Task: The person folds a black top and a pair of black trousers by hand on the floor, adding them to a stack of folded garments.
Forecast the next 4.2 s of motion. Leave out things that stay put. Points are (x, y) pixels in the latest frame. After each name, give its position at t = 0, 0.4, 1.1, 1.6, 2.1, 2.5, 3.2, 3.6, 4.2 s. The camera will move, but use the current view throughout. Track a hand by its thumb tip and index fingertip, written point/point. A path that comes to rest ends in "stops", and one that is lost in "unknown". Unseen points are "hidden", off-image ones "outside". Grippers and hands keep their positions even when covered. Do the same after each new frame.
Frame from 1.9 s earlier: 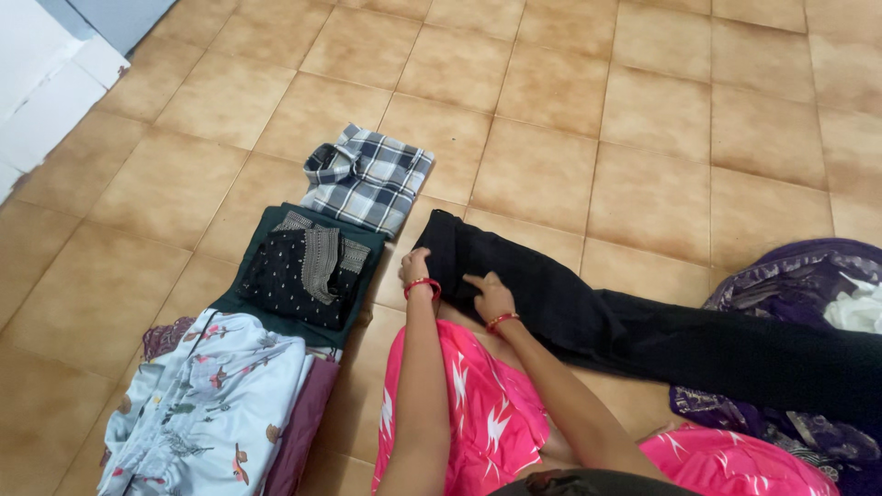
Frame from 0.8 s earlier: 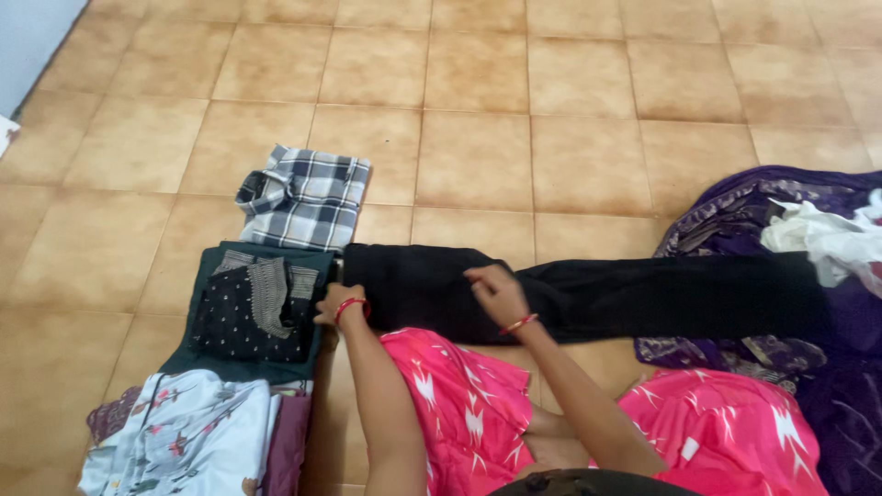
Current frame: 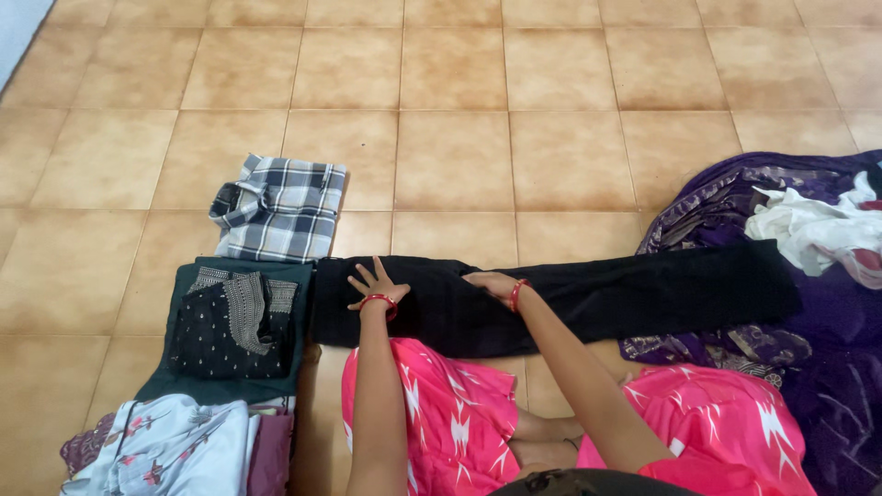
left hand: (409, 290)/(373, 257) (402, 279)/(373, 261) (399, 279)/(362, 263) (442, 263)/(444, 248) (445, 289)/(434, 279) (438, 260)/(424, 261) (476, 284)/(470, 272) (493, 339)/(490, 325) (506, 341)/(504, 336)
right hand: (465, 281)/(456, 283) (449, 253)/(443, 255) (589, 294)/(595, 272) (632, 310)/(651, 276) (632, 316)/(648, 281) (634, 316)/(650, 280) (638, 314)/(653, 278) (651, 310)/(659, 279) (696, 305)/(704, 283)

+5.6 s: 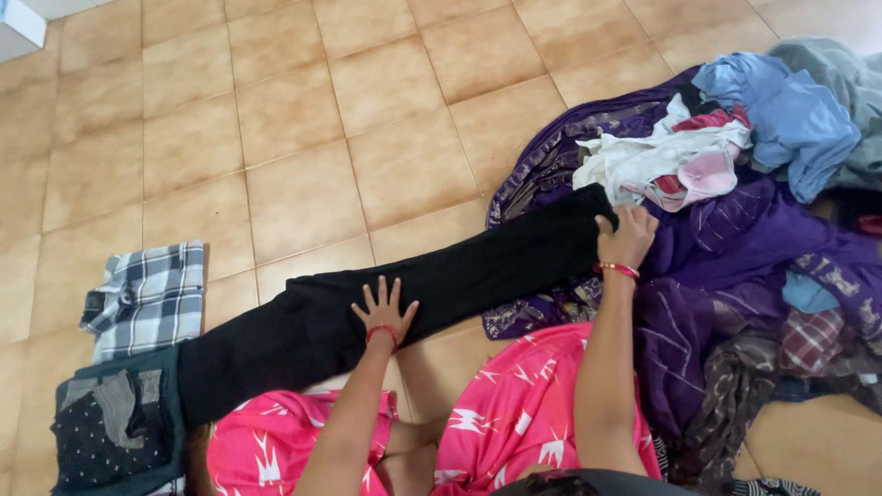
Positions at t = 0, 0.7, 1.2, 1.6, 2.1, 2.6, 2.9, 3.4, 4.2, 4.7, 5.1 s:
black trousers: (407, 298) (472, 305) (467, 302) (479, 300) (459, 301) (454, 310) (454, 314) (450, 313) (435, 320) (427, 319) (430, 310)
left hand: (419, 305)/(397, 279) (452, 312)/(431, 281) (311, 302)/(305, 287) (278, 314)/(267, 314) (319, 317)/(300, 295) (329, 358)/(304, 321) (255, 381)/(229, 389) (242, 387)/(216, 382) (287, 359)/(271, 343) (407, 357)/(386, 331) (464, 345)/(455, 315)
right hand: (600, 221)/(616, 214) (709, 239)/(716, 241) (517, 235)/(519, 230) (362, 268)/(370, 268) (350, 290)/(354, 263) (485, 291)/(503, 255) (438, 341)/(437, 305) (386, 374)/(360, 353) (478, 324)/(460, 308) (614, 291)/(604, 267) (667, 260)/(690, 252)

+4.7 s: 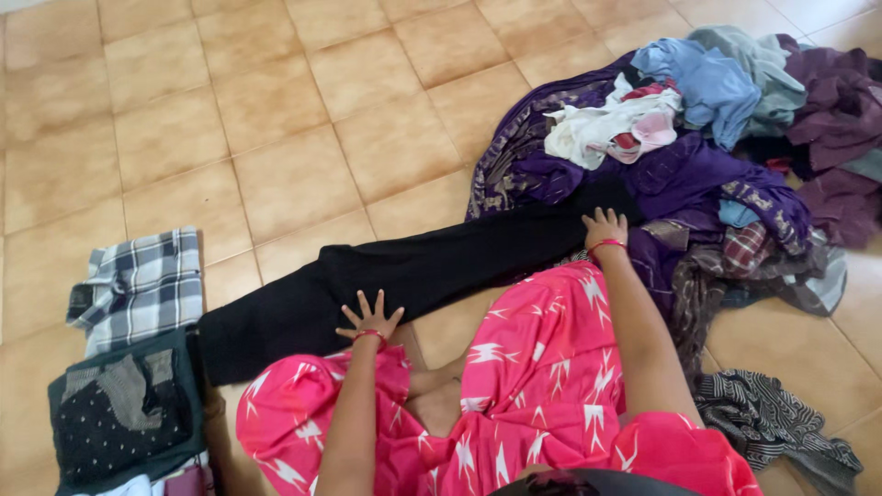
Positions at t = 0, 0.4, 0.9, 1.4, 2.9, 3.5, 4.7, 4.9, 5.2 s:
black trousers: (420, 271) (423, 264) (412, 270) (333, 305) (328, 304) (329, 301) (382, 272) stops
left hand: (405, 310)/(381, 290) (457, 293)/(445, 268) (497, 288)/(487, 267) (460, 327)/(443, 297) (260, 332)/(243, 333) (252, 327)/(234, 323) (311, 308)/(294, 277) (317, 316)/(296, 280) (317, 319)/(298, 280)
right hand: (585, 227)/(574, 209) (626, 198)/(643, 191) (575, 185)/(586, 175) (393, 240)/(386, 228) (446, 287)/(447, 255) (430, 260)/(441, 251) (361, 302)/(356, 279) (325, 309)/(324, 280) (402, 262)/(416, 229)

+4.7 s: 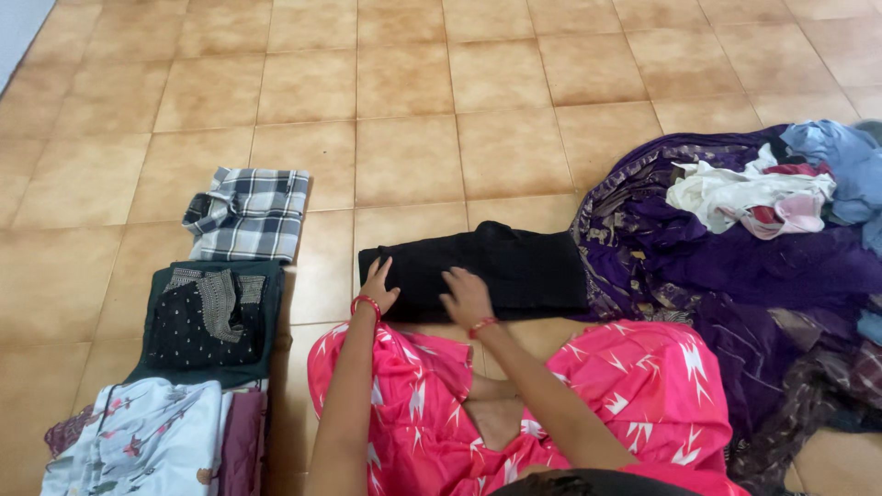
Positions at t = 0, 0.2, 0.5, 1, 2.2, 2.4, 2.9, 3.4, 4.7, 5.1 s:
black trousers: (473, 274) (474, 272) (472, 277) (475, 279) (474, 281) (477, 280) (470, 285) (483, 264) (480, 291) (481, 292)
left hand: (396, 286)/(391, 253) (397, 296)/(390, 256) (396, 299)/(390, 257) (399, 296)/(394, 257) (499, 329)/(482, 286) (508, 332)/(489, 290) (535, 357)/(527, 319) (499, 328)/(499, 305) (446, 316)/(427, 314) (444, 274)/(425, 264)
right hand: (445, 297)/(447, 274) (410, 292)/(416, 265) (493, 271)/(515, 244) (544, 266)/(575, 243) (571, 280)/(587, 283) (562, 266)/(568, 274) (428, 285)/(441, 286) (520, 276)/(528, 257) (517, 305)/(525, 299) (503, 255)/(517, 253)

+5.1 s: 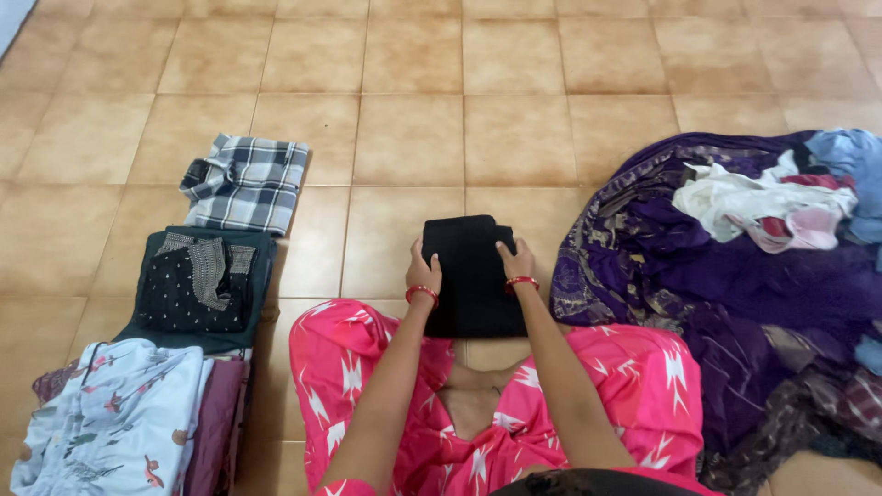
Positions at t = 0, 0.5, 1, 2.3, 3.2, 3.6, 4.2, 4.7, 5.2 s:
black trousers: (470, 276) (466, 267) (471, 253) (488, 267) (497, 240) (509, 168) (446, 179) (488, 204) (485, 235)
left hand: (434, 255)/(417, 243) (434, 253)/(435, 238) (458, 244)/(455, 221) (460, 297)/(456, 305) (442, 303)/(447, 296) (443, 308)/(447, 300) (521, 342)/(520, 319) (447, 273)/(450, 266) (378, 214)/(381, 220)
right hand: (496, 240)/(511, 240) (499, 230)/(509, 229) (460, 241)/(470, 216) (506, 300)/(553, 291) (521, 246)/(522, 251) (526, 192)/(542, 166) (481, 202)/(484, 164) (498, 213)/(504, 192) (534, 238)/(549, 226)

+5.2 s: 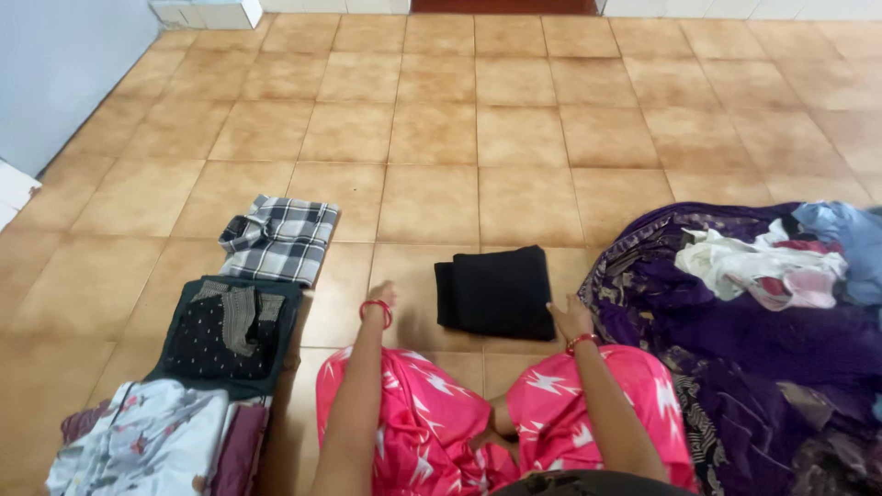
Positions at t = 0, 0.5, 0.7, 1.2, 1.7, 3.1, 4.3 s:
black trousers: (496, 292) (503, 290) (503, 288) (500, 289) (505, 288) (478, 295) (484, 297)
left hand: (395, 271)/(398, 277) (452, 296)/(447, 305) (458, 302)/(449, 302) (452, 309)/(446, 314) (438, 275)/(442, 278) (449, 337)/(445, 296) (451, 323)/(447, 292)
right hand: (542, 295)/(556, 285) (455, 317)/(467, 291) (489, 285)/(488, 283) (448, 330)/(459, 295) (470, 295)/(487, 288) (489, 304)/(506, 283) (557, 293)/(558, 290)

